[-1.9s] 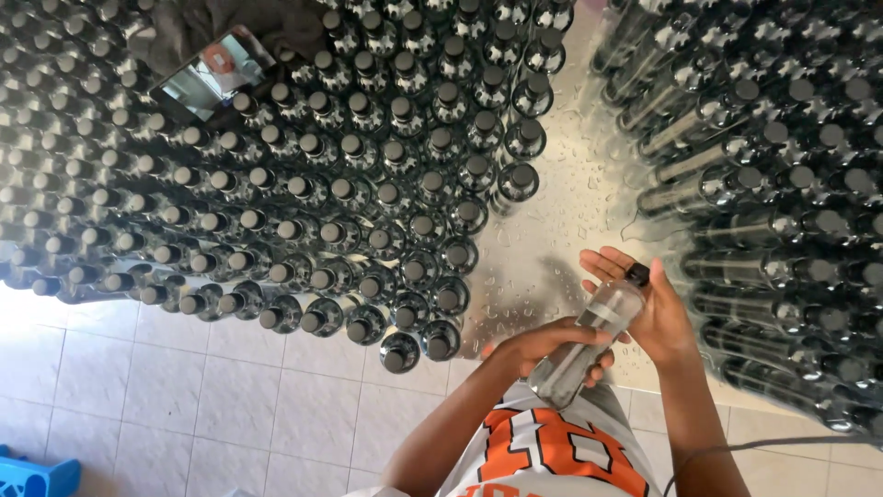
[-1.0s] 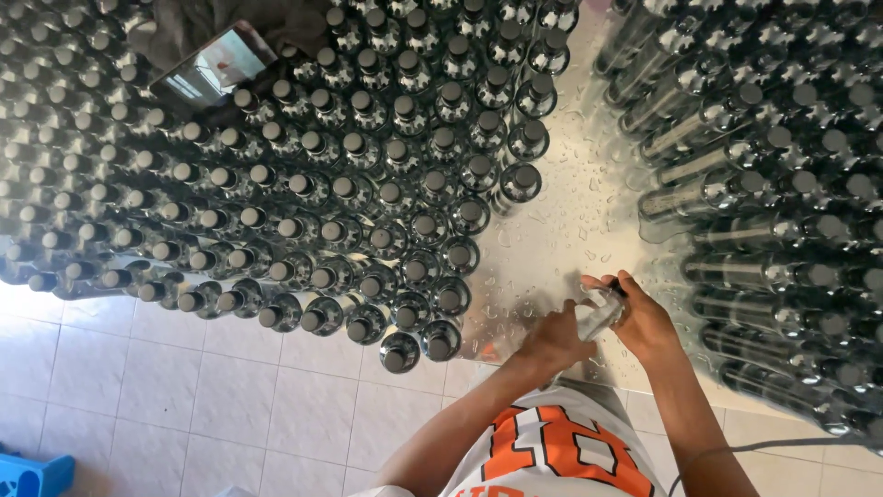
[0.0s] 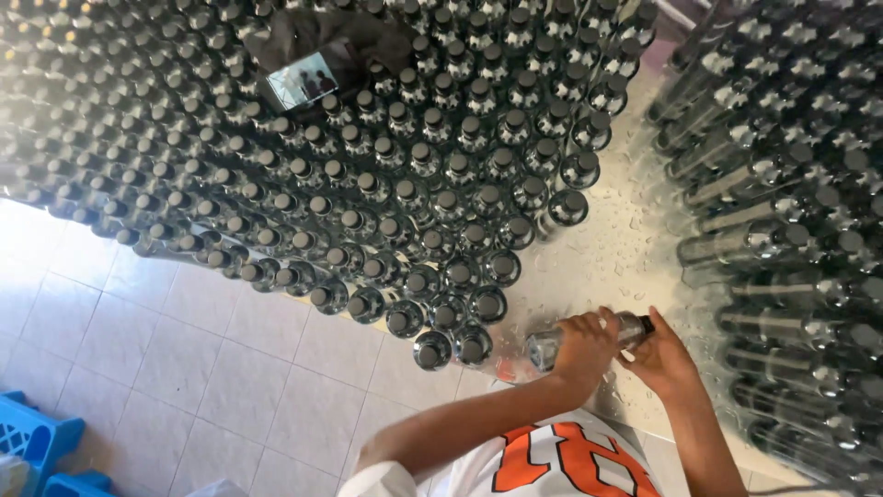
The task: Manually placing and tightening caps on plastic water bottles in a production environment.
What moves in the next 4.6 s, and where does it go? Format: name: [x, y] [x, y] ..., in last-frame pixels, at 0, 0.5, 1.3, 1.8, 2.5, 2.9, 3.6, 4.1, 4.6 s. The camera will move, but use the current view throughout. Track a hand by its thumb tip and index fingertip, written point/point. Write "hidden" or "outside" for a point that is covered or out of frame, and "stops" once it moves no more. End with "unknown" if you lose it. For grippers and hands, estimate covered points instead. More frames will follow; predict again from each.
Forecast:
clear plastic bottle with black cap: [588, 340] [723, 262] [668, 0] [648, 2] outside hidden hidden hidden hidden
clear plastic bottle with black cap: hidden hidden hidden hidden hidden hidden [723, 226] [636, 301] [644, 347]
left hand: [596, 337]/[601, 310] [675, 324]/[648, 251] [616, 345]/[599, 313] [623, 347]/[612, 324] [620, 373]/[618, 357] [603, 389]/[615, 381] [741, 250]/[702, 208] [653, 290]/[638, 273] [662, 332]/[657, 329]
right hand: [650, 300]/[630, 316] [721, 265]/[717, 242] outside outside [861, 97]/[829, 82] [618, 359]/[614, 331] [764, 450]/[755, 415] [740, 469]/[707, 432] [707, 421]/[686, 395]

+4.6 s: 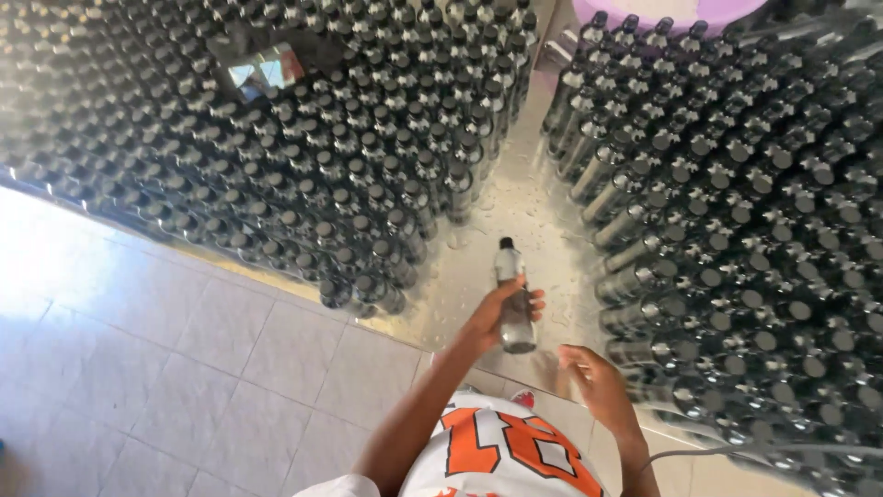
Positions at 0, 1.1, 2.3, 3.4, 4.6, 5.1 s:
clear plastic bottle with black cap: [513, 297] [522, 315] [510, 316] [520, 314] [515, 327] [521, 328]
left hand: [523, 280]/[526, 284] [529, 296]/[542, 309] [513, 312]/[536, 309] [530, 312]/[539, 308] [526, 319]/[536, 325] [526, 313]/[538, 328]
right hand: [562, 359]/[555, 347] [531, 265]/[523, 258] [554, 238]/[514, 236] [576, 239]/[529, 240] [567, 269]/[542, 269] [581, 270]/[545, 264]

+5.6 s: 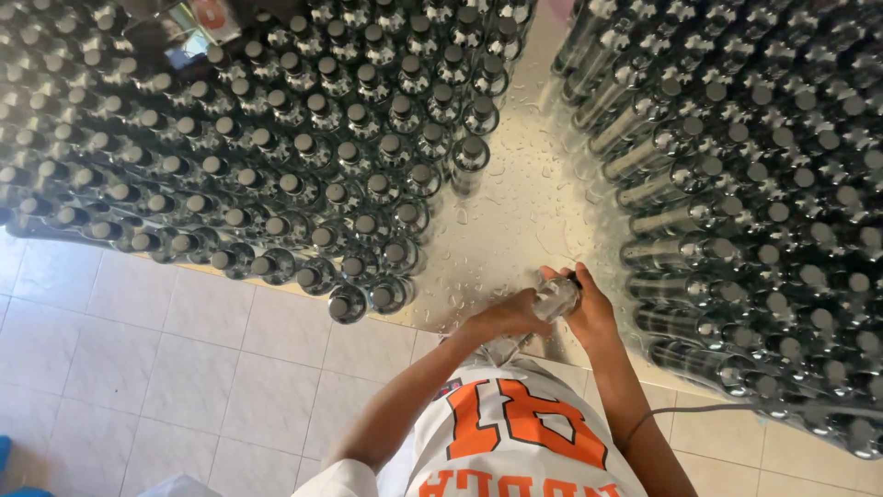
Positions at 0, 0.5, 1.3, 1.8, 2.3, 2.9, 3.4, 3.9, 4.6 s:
clear plastic bottle with black cap: [533, 316] [542, 301] [523, 307] [496, 254] [461, 198] stops
clear plastic bottle with black cap: hidden hidden hidden hidden hidden hidden [629, 122] [586, 223] [551, 292]
left hand: [555, 336]/[539, 309] [577, 328]/[552, 289] [541, 327]/[523, 294] [502, 272]/[482, 236] [468, 228]/[468, 222] [474, 234]/[472, 221] [493, 273]/[493, 262] [576, 300]/[548, 223] [577, 299]/[564, 285]
right hand: [581, 262]/[563, 271] [617, 250]/[568, 238] [569, 257]/[556, 264] [480, 261]/[501, 222] [454, 220]/[476, 183] [579, 198]/[588, 181] [636, 94]/[663, 88] [589, 222]/[594, 205] [583, 217]/[546, 228]

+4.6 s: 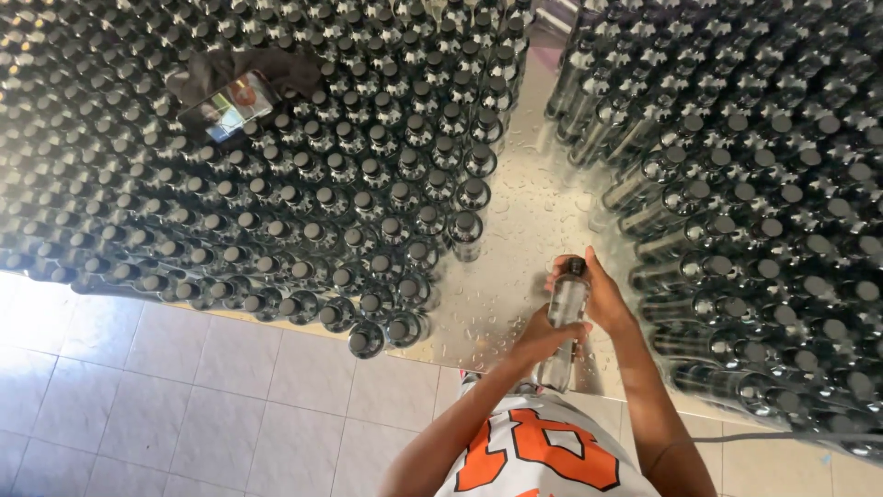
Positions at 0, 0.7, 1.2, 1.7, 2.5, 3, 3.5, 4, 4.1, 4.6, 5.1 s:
clear plastic bottle with black cap: [563, 323] [560, 325] [561, 322] [546, 307] [543, 320] [547, 330] [551, 331] [551, 313] [553, 313] [558, 318] [556, 334]
left hand: [589, 328]/[575, 315] [578, 326]/[573, 317] [580, 329]/[573, 315] [565, 325]/[561, 301] [566, 315]/[564, 311] [562, 336]/[574, 329] [556, 333]/[577, 331] [573, 327]/[551, 297] [573, 325]/[551, 296] [583, 330]/[566, 307] [576, 337]/[585, 330]
right hand: [586, 248]/[553, 261] [574, 261]/[555, 259] [569, 265]/[551, 258] [594, 260]/[583, 239] [551, 264]/[535, 257] [590, 244]/[547, 243] [586, 253]/[558, 259] [587, 257]/[563, 260] [593, 263]/[576, 257] [602, 263]/[588, 256] [600, 260]/[575, 259]

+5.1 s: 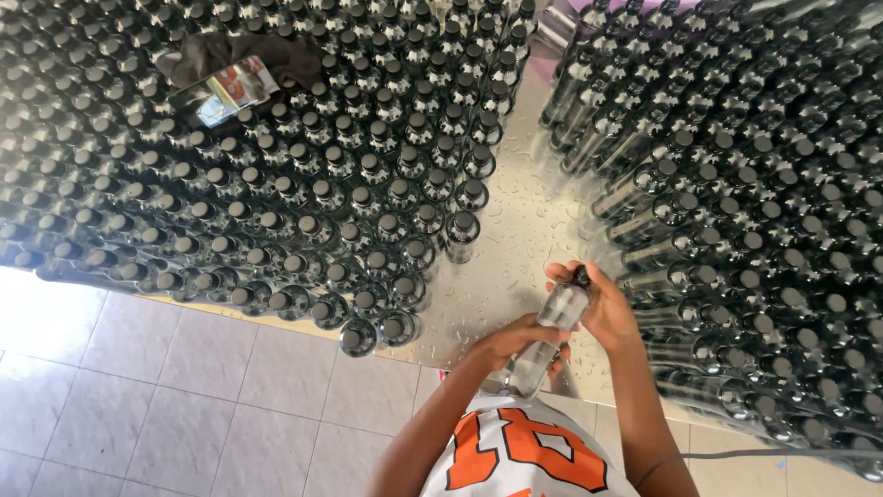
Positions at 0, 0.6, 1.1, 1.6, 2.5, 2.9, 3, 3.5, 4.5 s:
clear plastic bottle with black cap: [546, 335] [556, 336] [544, 338] [553, 338] [523, 332] [514, 322] [515, 321] [515, 292] [446, 271]
left hand: [568, 338]/[575, 332] [572, 337]/[581, 344] [563, 343]/[567, 344] [568, 332]/[573, 348] [537, 354]/[521, 319] [518, 323]/[520, 302] [524, 316]/[527, 299] [515, 315]/[496, 279] [450, 302]/[445, 290]
right hand: [591, 264]/[566, 263] [618, 264]/[570, 257] [591, 273]/[567, 277] [615, 272]/[574, 269] [565, 289]/[554, 291] [566, 284]/[560, 287] [570, 282]/[566, 288] [502, 297]/[522, 271] [574, 279]/[556, 258]

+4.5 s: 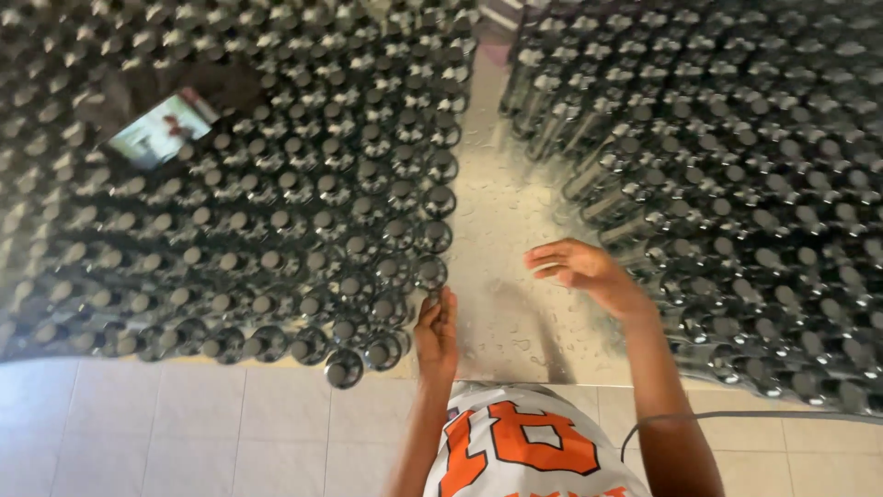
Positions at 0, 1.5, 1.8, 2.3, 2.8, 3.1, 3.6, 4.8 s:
clear plastic bottle with black cap: hidden [569, 294] [560, 321] [561, 338] [556, 333] [539, 338] [516, 337] [565, 334]
left hand: [439, 307]/[432, 295] [578, 345]/[557, 271] [590, 322]/[575, 311] [597, 327]/[587, 328] [592, 340]/[583, 325] [561, 346]/[567, 330] [527, 329]/[533, 330] [584, 328]/[590, 336]
right hand: [559, 271]/[537, 252] [581, 281]/[579, 261] [562, 256]/[553, 258] [565, 265]/[535, 272] [567, 257]/[544, 261] [565, 255]/[534, 256] [554, 267]/[517, 262] [606, 252]/[557, 255]

